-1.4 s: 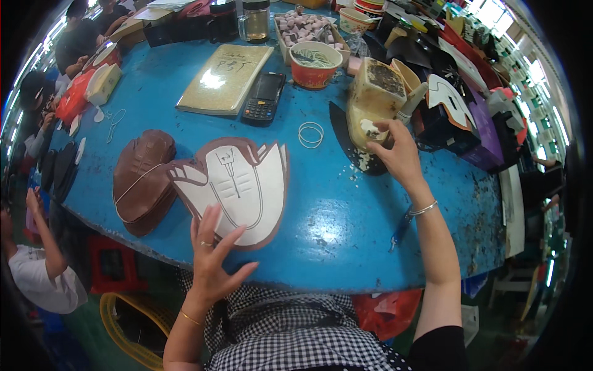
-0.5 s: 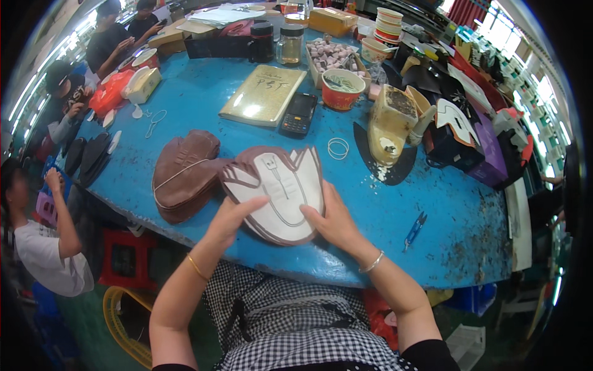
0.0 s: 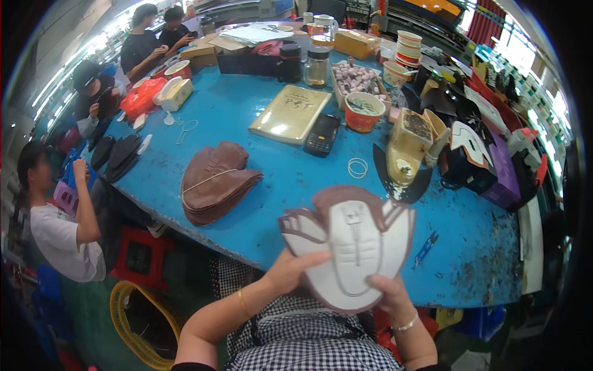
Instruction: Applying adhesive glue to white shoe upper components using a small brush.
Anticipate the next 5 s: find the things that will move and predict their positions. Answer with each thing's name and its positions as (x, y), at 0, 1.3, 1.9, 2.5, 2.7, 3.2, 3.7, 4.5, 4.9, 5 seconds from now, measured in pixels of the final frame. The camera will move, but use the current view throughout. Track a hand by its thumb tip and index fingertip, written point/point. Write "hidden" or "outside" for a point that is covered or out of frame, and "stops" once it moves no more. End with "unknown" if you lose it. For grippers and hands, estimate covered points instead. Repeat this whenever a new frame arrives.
stack of white and brown shoe uppers: (350, 249) (474, 235) stops
thick stack of white and brown shoe uppers: (217, 183) (226, 182) (345, 245) (317, 324) (315, 320) (321, 304) (316, 291) (311, 284) (338, 293) (343, 285)
white rubber band: (208, 180) (228, 173) hidden hidden hidden (345, 304) (328, 239) (355, 181) stops
left hand: (324, 256)/(331, 238) (212, 178)/(204, 167) (325, 308)/(336, 283) (292, 327)/(302, 300) (291, 333)/(301, 305) (298, 320)/(300, 297) (298, 312)/(296, 287) (285, 311)/(293, 283) (305, 315)/(310, 289) (313, 309)/(316, 280)
right hand: (371, 276)/(364, 244) (480, 258)/(474, 263) (362, 262)/(359, 241) (356, 323)/(339, 315) (349, 334)/(336, 318) (379, 290)/(374, 290) (353, 210)/(355, 219) (394, 271)/(368, 258) (357, 314)/(367, 289) (363, 306)/(371, 281)

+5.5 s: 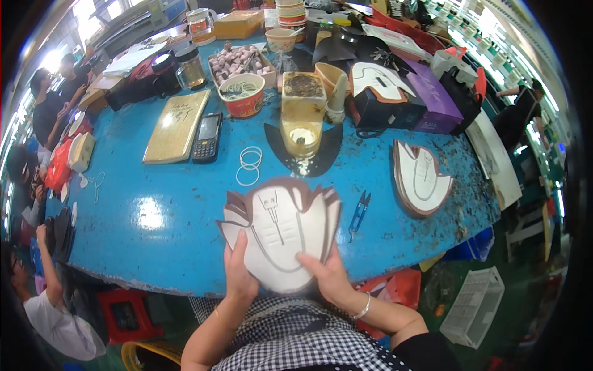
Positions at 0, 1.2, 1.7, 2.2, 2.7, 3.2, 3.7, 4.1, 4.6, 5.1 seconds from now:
small glue brush: (301, 140) (301, 140) (301, 140) (301, 140) (301, 140) (301, 140) (301, 140) (301, 140) (301, 139) (308, 124)
white shoe upper with orange edge: (380, 82) (423, 95) (432, 99) stops
smartphone: hidden (393, 84) (388, 77) (375, 79) (377, 79) (388, 76) (387, 78) (381, 83) (385, 91) (385, 91)
left hand: (246, 236)/(244, 218) (261, 255)/(224, 225) (261, 258)/(224, 228) (262, 259)/(226, 228) (262, 260)/(226, 229) (260, 260)/(222, 230) (259, 261)/(223, 231) (260, 260)/(225, 229) (265, 258)/(229, 225) (258, 249)/(217, 206)
right hand: (302, 253)/(313, 224) (433, 94)/(437, 97) (376, 83)/(400, 81) (372, 92)/(398, 87) (374, 92)/(395, 84) (378, 91)/(404, 77) (378, 93)/(403, 79) (378, 92)/(398, 85) (301, 149)/(302, 133) (306, 128)/(311, 120)

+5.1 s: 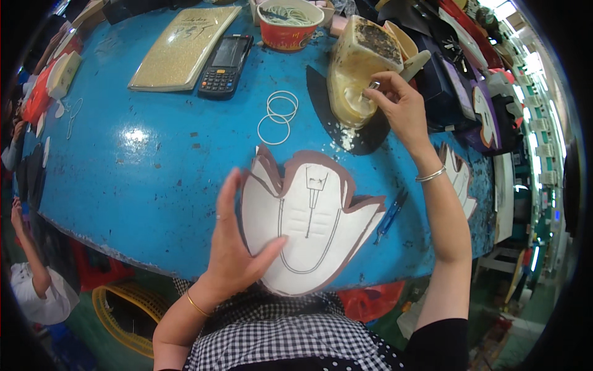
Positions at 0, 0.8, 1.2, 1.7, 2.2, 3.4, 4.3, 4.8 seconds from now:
thick stack of white and brown shoe uppers: (309, 221) (302, 223) (299, 226) (296, 226) (300, 222) stops
small glue brush: (372, 89) (363, 153) (316, 219) (330, 230) (343, 213) (373, 95) (326, 221) (319, 233)
white shoe upper with brown edge: hidden (301, 224) (300, 226) (295, 227) (193, 225) (197, 225) hidden hidden
white shoe upper with brown edge: hidden hidden hidden hidden (297, 225) (300, 233) (189, 212) (189, 212)
left hand: (274, 235)/(230, 173) (292, 299)/(304, 281) (294, 297)/(300, 281) (293, 292)/(305, 275) (210, 262)/(203, 248) (284, 293)/(302, 277) (261, 295)/(273, 274) (292, 288)/(305, 271)
right hand: (366, 93)/(372, 85) (364, 156)/(370, 148) (315, 229)/(323, 214) (333, 241)/(342, 226) (339, 219)/(351, 202) (371, 96)/(379, 90) (327, 222)/(333, 206) (320, 237)/(328, 224)

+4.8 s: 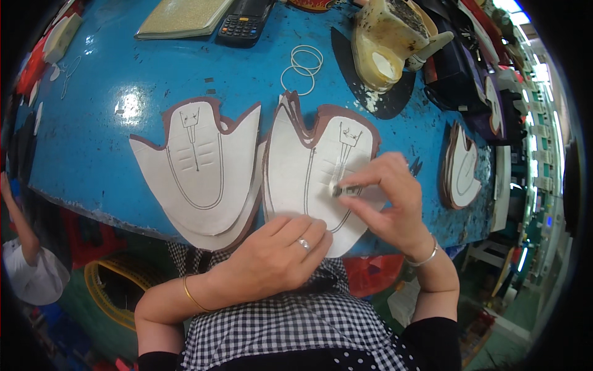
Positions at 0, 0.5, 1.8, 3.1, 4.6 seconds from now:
small glue brush: (345, 190) (383, 168) (396, 59) (359, 172) (407, 62)
white shoe upper with brown edge: (326, 181) (177, 189) (192, 128) hidden hidden
white shoe upper with brown edge: hidden (328, 179) (274, 211) (194, 163) hidden
white shoe upper with brown edge: hidden hidden (342, 142) (320, 174) (177, 148)
left hand: (311, 252)/(327, 233) (193, 238)/(179, 232) (255, 262)/(281, 254) (307, 245)/(324, 223) (267, 264)/(291, 250)
right hand: (345, 194)/(356, 179) (384, 168)/(393, 154) (396, 60)/(403, 59) (362, 178)/(372, 163) (405, 62)/(410, 60)

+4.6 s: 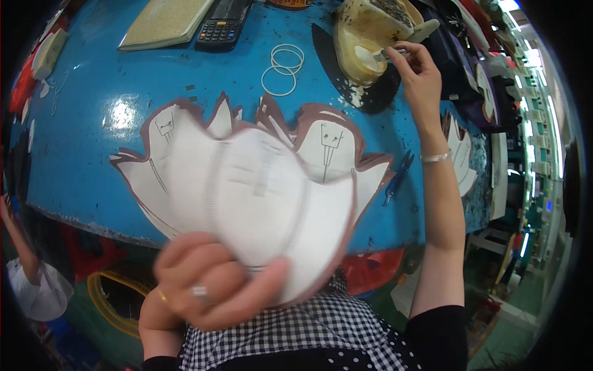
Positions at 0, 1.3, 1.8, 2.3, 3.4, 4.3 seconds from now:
small glue brush: (389, 54) (329, 198) (349, 171) (329, 170) (372, 109) (389, 148)
white shoe upper with brown edge: (261, 204) (180, 164) hidden hidden hidden hidden
white shoe upper with brown edge: (330, 165) (312, 180) (178, 164) (183, 170) hidden hidden
white shoe upper with brown edge: hidden hidden (305, 187) (306, 186) (176, 165) (176, 165)
white shoe upper with brown edge: hidden hidden hidden hidden (313, 182) (297, 206)
left hand: (254, 269)/(273, 255) (302, 248)/(317, 228) (212, 232)/(219, 206) (288, 260)/(304, 239) (298, 256)/(309, 229) (287, 266)/(311, 247)
right hand: (386, 53)/(393, 51) (334, 200)/(342, 185) (348, 177)/(357, 165) (327, 179)/(339, 168) (372, 107)/(377, 103) (384, 155)/(394, 144)

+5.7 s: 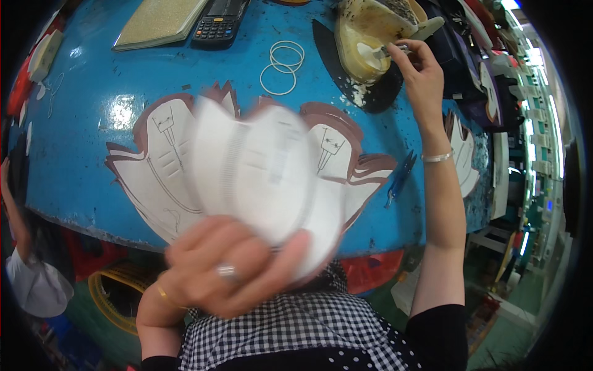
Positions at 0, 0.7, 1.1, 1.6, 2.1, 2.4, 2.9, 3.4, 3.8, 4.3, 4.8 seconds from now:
small glue brush: (386, 51) (379, 109) (333, 148) (384, 146) (330, 183) (335, 146) (390, 69) (391, 61) (326, 179) (332, 183) (391, 152)
white shoe upper with brown edge: (264, 190) (181, 149) (181, 149) (181, 149) hidden hidden hidden hidden hidden hidden hidden
white shoe upper with brown edge: (335, 162) (335, 162) (308, 178) (306, 191) (182, 158) (182, 158) (182, 158) hidden hidden hidden hidden
white shoe upper with brown edge: hidden hidden hidden hidden (309, 179) (309, 179) (306, 190) (186, 161) stops
white shoe upper with brown edge: hidden hidden hidden hidden hidden hidden hidden (313, 176) (313, 176) (307, 177) (311, 191)
left hand: (269, 248)/(289, 230) (298, 256)/(310, 227) (298, 253)/(307, 226) (299, 257)/(318, 239) (273, 253)/(287, 230) (296, 255)/(307, 232) (297, 250)/(321, 230) (217, 230)/(220, 201) (294, 256)/(304, 229) (288, 249)/(299, 231) (304, 255)/(326, 237)
right hand: (389, 51)/(394, 50) (382, 111)/(386, 105) (330, 163)/(342, 149) (386, 150)/(394, 135) (330, 190)/(338, 176) (332, 156)/(345, 143) (389, 72)/(394, 69) (392, 63)/(399, 59) (329, 177)/(340, 163) (334, 189)/(344, 175) (392, 154)/(403, 144)

